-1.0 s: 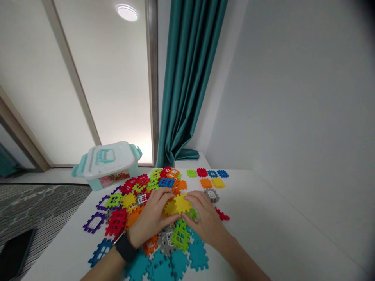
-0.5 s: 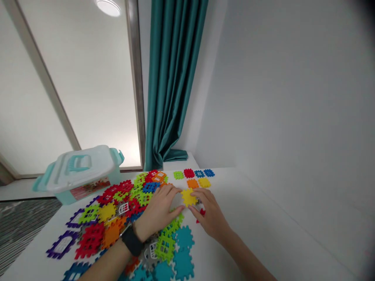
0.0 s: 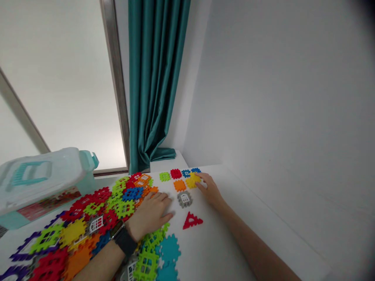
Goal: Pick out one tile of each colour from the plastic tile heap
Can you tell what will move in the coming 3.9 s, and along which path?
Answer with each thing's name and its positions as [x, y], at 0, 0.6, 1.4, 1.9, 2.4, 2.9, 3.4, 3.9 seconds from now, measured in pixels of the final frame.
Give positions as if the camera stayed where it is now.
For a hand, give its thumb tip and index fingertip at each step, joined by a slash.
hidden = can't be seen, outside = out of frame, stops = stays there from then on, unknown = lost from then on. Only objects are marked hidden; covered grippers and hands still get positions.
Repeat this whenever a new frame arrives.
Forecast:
lime green window tile: [162, 229] [162, 229] [162, 229] [162, 229] [162, 229] [162, 229] [161, 218] [159, 220]
left hand: [172, 214]/[173, 205] [171, 214]/[174, 207] [172, 214]/[174, 208] [163, 210]/[166, 204] [148, 223]/[151, 219] [148, 244]/[154, 240] [146, 241]/[153, 235] [146, 239]/[153, 233]
right hand: [196, 182]/[194, 176] [195, 186]/[191, 180] [195, 187]/[193, 177] [193, 188]/[189, 181] [170, 209]/[163, 205] [169, 222]/[165, 225] [167, 225]/[164, 221] [166, 227]/[163, 223]

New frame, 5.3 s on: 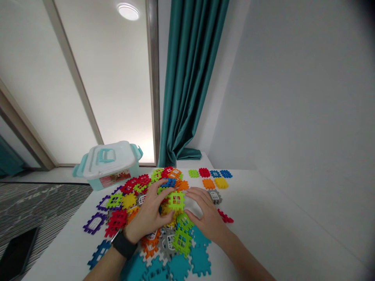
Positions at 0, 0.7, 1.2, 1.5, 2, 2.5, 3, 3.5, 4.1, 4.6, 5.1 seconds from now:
lime green window tile: [176, 201] [181, 204] [179, 200] [177, 204] [180, 201] [181, 209] [181, 213] [182, 199] [178, 209] [180, 214] [183, 200]
left hand: [169, 210]/[175, 190] [176, 211]/[179, 201] [171, 196]/[170, 203] [171, 197]/[168, 206] [174, 212]/[175, 194] [171, 217]/[179, 199] [171, 220]/[181, 202] [174, 214]/[175, 195] [171, 215]/[179, 201] [169, 216]/[182, 206] [175, 214]/[176, 196]
right hand: [188, 209]/[184, 196] [192, 206]/[188, 207] [187, 209]/[185, 200] [188, 211]/[183, 198] [190, 208]/[186, 196] [194, 205]/[186, 203] [192, 211]/[187, 213] [193, 205]/[190, 206] [192, 209]/[183, 202] [192, 212]/[182, 210] [195, 207]/[191, 202]

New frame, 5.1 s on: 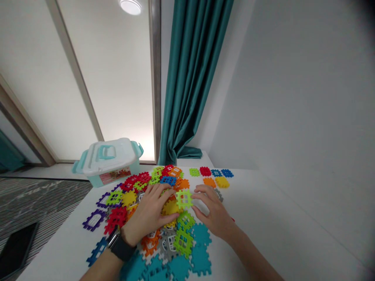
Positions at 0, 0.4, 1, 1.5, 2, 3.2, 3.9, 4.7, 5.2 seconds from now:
lime green window tile: [184, 199] [182, 201] [184, 200] [184, 197] [192, 173] [195, 171] stops
left hand: [176, 213]/[176, 194] [174, 211]/[176, 194] [178, 211]/[179, 194] [179, 206]/[179, 190] [189, 179]/[188, 170] [193, 174]/[191, 169] [192, 176]/[190, 170] [194, 186]/[193, 181] [195, 217]/[197, 213]
right hand: [196, 205]/[192, 201] [193, 208]/[189, 203] [192, 210]/[187, 202] [195, 207]/[189, 197] [221, 195]/[216, 188] [223, 199]/[216, 190] [223, 199]/[216, 190] [217, 202]/[210, 196] [210, 208]/[204, 206]

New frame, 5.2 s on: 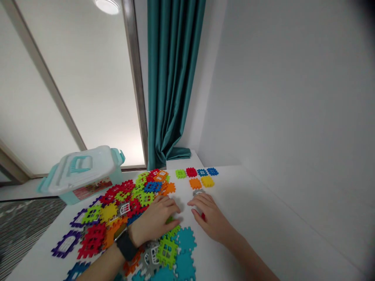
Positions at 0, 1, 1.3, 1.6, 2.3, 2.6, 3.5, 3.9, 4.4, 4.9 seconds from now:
solid turquoise square tile: [186, 239] [187, 232] [184, 221] [173, 212] [161, 210] [162, 212] [165, 215] [166, 210] [163, 214] [163, 221]
left hand: [179, 223]/[181, 218] [174, 233]/[176, 228] [177, 236]/[178, 210] [169, 225]/[170, 206] [158, 221]/[155, 207] [159, 225]/[156, 209] [156, 225]/[161, 205] [155, 219]/[158, 211] [149, 216]/[156, 208] [150, 219]/[159, 213]
right hand: [194, 210]/[188, 209] [199, 241]/[189, 233] [195, 231]/[186, 221] [184, 222]/[175, 215] [169, 220]/[160, 201] [173, 221]/[163, 202] [173, 225]/[167, 209] [171, 221]/[171, 207] [175, 216]/[171, 208] [176, 224]/[167, 215]

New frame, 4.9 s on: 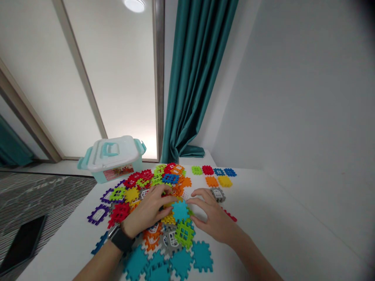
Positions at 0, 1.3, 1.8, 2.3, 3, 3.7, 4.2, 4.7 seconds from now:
left hand: [170, 207]/[178, 203] [174, 215]/[179, 196] [174, 214]/[178, 196] [177, 208]/[177, 205] [178, 206]/[176, 211] [177, 212]/[176, 203] [176, 215]/[179, 197] [175, 216]/[180, 196]
right hand: [194, 216]/[186, 206] [191, 213]/[185, 203] [191, 213]/[187, 206] [196, 206]/[192, 206] [194, 204]/[192, 206] [192, 210]/[187, 210] [189, 214]/[184, 202] [187, 215]/[183, 203]

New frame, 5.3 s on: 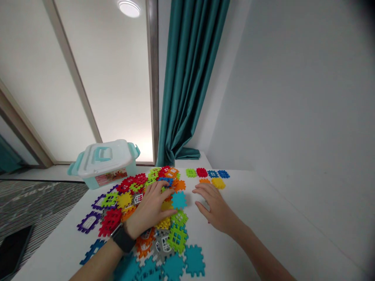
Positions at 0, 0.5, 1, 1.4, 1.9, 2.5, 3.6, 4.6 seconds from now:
solid turquoise square tile: [179, 201] [194, 193] [194, 196] [196, 194] [196, 185] [195, 182] stops
left hand: [174, 212]/[175, 193] [191, 202]/[190, 189] [193, 204]/[191, 193] [196, 217]/[197, 204] [199, 203]/[197, 194] [197, 198]/[196, 190] [194, 199]/[194, 190] [184, 233]/[188, 222]
right hand: [199, 201]/[192, 194] [211, 202]/[204, 197] [215, 202]/[207, 197] [216, 201]/[208, 196] [217, 201]/[209, 196] [218, 201]/[209, 194] [216, 201]/[209, 195] [204, 217]/[196, 214]

